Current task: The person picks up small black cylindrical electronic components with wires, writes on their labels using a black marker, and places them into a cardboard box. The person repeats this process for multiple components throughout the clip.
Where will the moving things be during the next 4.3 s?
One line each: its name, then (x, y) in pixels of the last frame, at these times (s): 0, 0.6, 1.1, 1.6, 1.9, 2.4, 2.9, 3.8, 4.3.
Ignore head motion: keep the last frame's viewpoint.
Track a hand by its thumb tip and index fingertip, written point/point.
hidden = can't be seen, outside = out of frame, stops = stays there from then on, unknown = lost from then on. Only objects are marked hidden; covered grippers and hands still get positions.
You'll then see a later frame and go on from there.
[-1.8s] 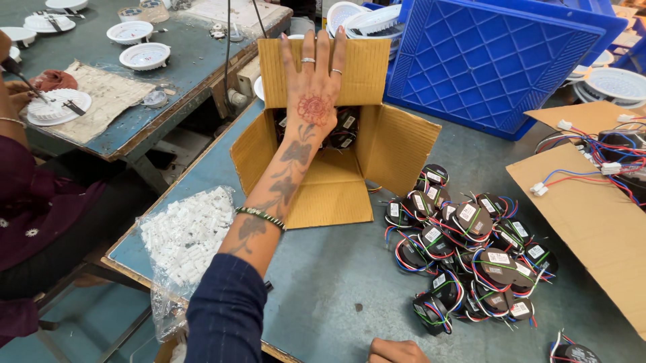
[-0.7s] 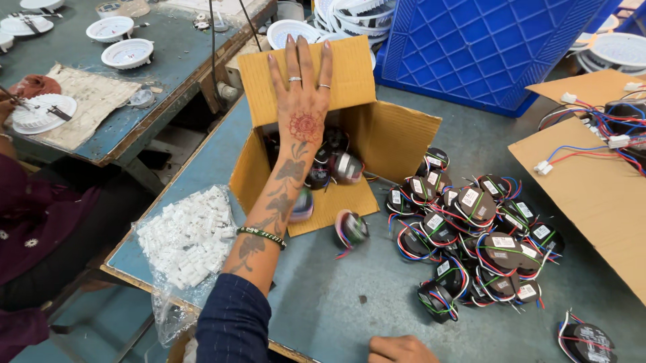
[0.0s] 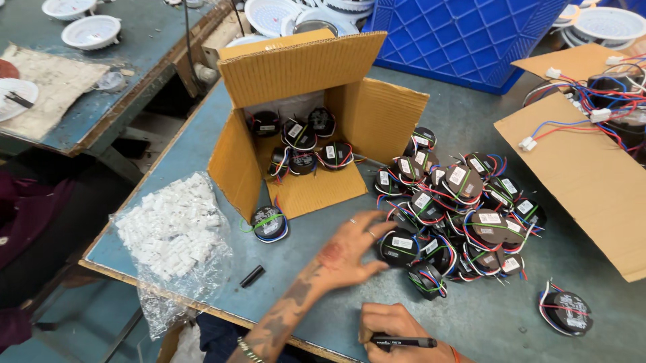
black marker pen: (402, 342) (434, 344) (416, 297) (400, 303) (397, 303) (397, 301) stops
round black wired component: (399, 247) (373, 274) (362, 296) (359, 299) stops
left hand: (386, 265)/(393, 221) (372, 306)/(350, 266) (367, 316)/(348, 271) (353, 314)/(342, 274) stops
right hand: (370, 345)/(371, 341) (389, 338)/(390, 335) (375, 294)/(378, 291) (359, 300)/(362, 298) (357, 299)/(360, 296) (356, 297)/(359, 295) (359, 293)/(362, 291) (357, 294)/(359, 293) (358, 291)/(364, 290)

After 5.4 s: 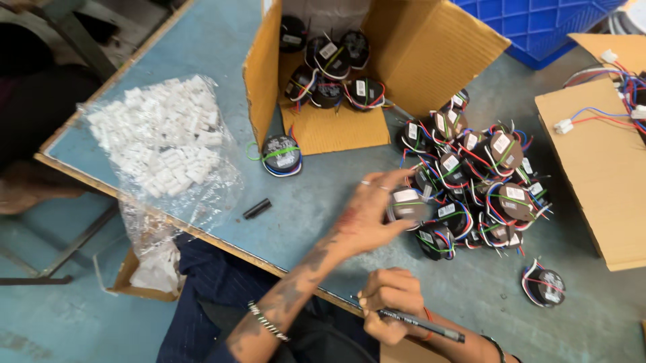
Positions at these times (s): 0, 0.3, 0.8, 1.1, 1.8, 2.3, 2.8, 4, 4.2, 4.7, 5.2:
black marker pen: (416, 322) (416, 317) (421, 305) (433, 302) (436, 278) (444, 282) (438, 273) (418, 274) stops
round black wired component: (282, 154) (302, 169) (337, 194) (360, 224) (364, 231) (360, 236) (355, 238) (357, 260) stops
left hand: (410, 225)/(408, 169) (327, 164)/(320, 123) (345, 208)/(328, 159) (349, 212)/(354, 212) (370, 253)/(357, 202) (385, 267)/(364, 208) (368, 264)/(343, 197) (363, 284)/(369, 211) (362, 284)/(369, 212) stops
right hand: (368, 306)/(368, 303) (373, 305)/(373, 302) (380, 295)/(380, 291) (389, 289)/(391, 286) (393, 260)/(395, 260) (402, 258)/(405, 260) (397, 255)/(397, 253) (367, 265)/(377, 265) (368, 263)/(378, 264) stops

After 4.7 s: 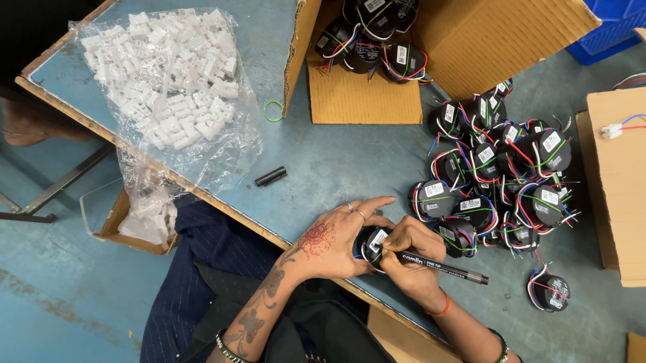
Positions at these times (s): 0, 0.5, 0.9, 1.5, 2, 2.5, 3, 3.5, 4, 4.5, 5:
black marker pen: (438, 266) (439, 263) (440, 262) (439, 261) (441, 259) (452, 268) (437, 314) (437, 310) (435, 304) (448, 298) (452, 276)
round black wired component: (374, 245) (376, 246) (376, 247) (375, 245) (375, 245) (377, 245) (408, 211) (451, 205) (463, 184) stops
round black wired component: (335, 38) (335, 38) (335, 38) (335, 38) (335, 38) (335, 38) (335, 38) (335, 38) (343, 73) (352, 110) (373, 205)
left hand: (371, 266)/(393, 198) (371, 269)/(393, 201) (373, 270)/(394, 215) (371, 270)/(393, 208) (374, 273)/(390, 226) (374, 270)/(392, 206) (414, 234)/(436, 168) (454, 221)/(502, 169) (389, 78)/(386, 24) (336, 131)/(354, 89) (375, 231)/(369, 164)
right hand: (385, 249)/(395, 249) (388, 248)/(397, 249) (389, 246)/(397, 247) (387, 244)/(399, 246) (390, 242)/(403, 246) (396, 248)/(409, 254) (392, 294)/(398, 295) (395, 293)/(400, 292) (394, 286)/(400, 286) (403, 279)/(410, 279) (403, 254)/(410, 254)

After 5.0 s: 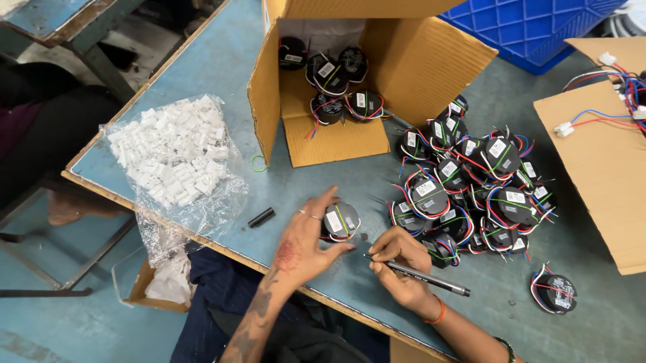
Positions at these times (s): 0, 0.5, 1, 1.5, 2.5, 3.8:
black marker pen: (420, 275) (405, 274) (398, 271) stops
round black wired component: (340, 222) (343, 260) stops
left hand: (348, 245)/(331, 187) (352, 283)/(352, 221) (345, 285)/(353, 224) (342, 282)/(350, 225) (342, 282)/(350, 228) (343, 282)/(352, 232)
right hand: (374, 261)/(380, 261) (358, 270)/(366, 267) (356, 270)/(362, 267) (353, 268)/(360, 265) (351, 264)/(359, 262) (355, 263)/(364, 262)

